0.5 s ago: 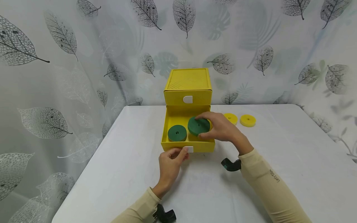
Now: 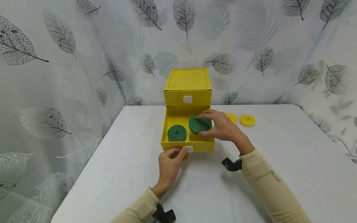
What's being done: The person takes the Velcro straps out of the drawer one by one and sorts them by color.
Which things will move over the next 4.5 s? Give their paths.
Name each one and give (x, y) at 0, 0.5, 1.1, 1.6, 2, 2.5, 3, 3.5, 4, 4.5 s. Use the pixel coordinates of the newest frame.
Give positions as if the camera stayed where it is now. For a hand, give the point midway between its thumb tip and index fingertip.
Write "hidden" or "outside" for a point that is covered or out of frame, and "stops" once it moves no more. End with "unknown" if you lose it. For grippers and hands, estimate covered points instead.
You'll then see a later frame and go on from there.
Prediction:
green Velcro strap roll: (200, 124) (204, 122) (211, 120) (217, 117) (221, 117) (225, 118) (228, 120) (231, 122) (233, 124) (232, 127)
right hand: (200, 126) (204, 124) (210, 122) (217, 119) (220, 119) (225, 119) (228, 121) (230, 123) (232, 125) (232, 128)

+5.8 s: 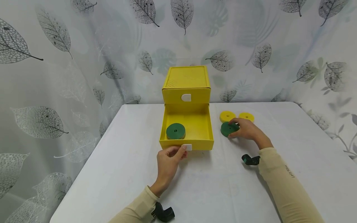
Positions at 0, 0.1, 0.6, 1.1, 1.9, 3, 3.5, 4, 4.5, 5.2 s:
right hand: (230, 130) (230, 129) (228, 118) (230, 112) (213, 112) (183, 126) (178, 130) stops

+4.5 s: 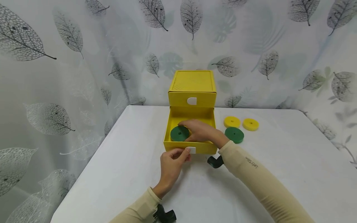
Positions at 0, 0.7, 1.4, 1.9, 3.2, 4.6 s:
green Velcro strap roll: (180, 134) (182, 134) (183, 130) (185, 126) (195, 122) (207, 120)
right hand: (182, 134) (184, 135) (186, 130) (188, 127) (197, 122) (209, 120)

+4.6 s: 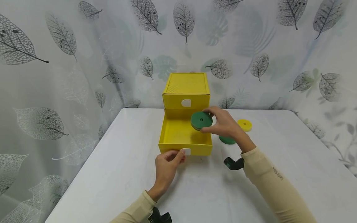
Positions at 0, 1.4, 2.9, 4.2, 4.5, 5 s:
green Velcro strap roll: (201, 121) (220, 116) (242, 118) (247, 124) (248, 126) (249, 131)
right hand: (203, 121) (221, 117) (243, 117) (249, 124) (249, 126) (251, 130)

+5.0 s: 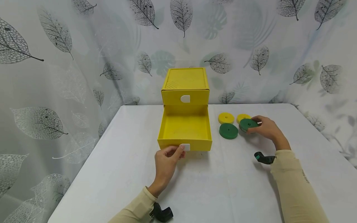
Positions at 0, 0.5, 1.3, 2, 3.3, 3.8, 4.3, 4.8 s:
yellow drawer with white tab: (185, 130) (185, 130) (185, 130) (188, 127) (187, 118) (186, 114) stops

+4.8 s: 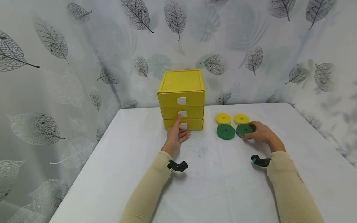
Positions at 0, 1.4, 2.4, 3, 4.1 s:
yellow drawer with white tab: (184, 125) (183, 128) (182, 134) (182, 137) (182, 138)
left hand: (182, 121) (183, 130) (180, 140) (179, 144) (179, 148)
right hand: (248, 131) (247, 128) (238, 115) (219, 118) (198, 125)

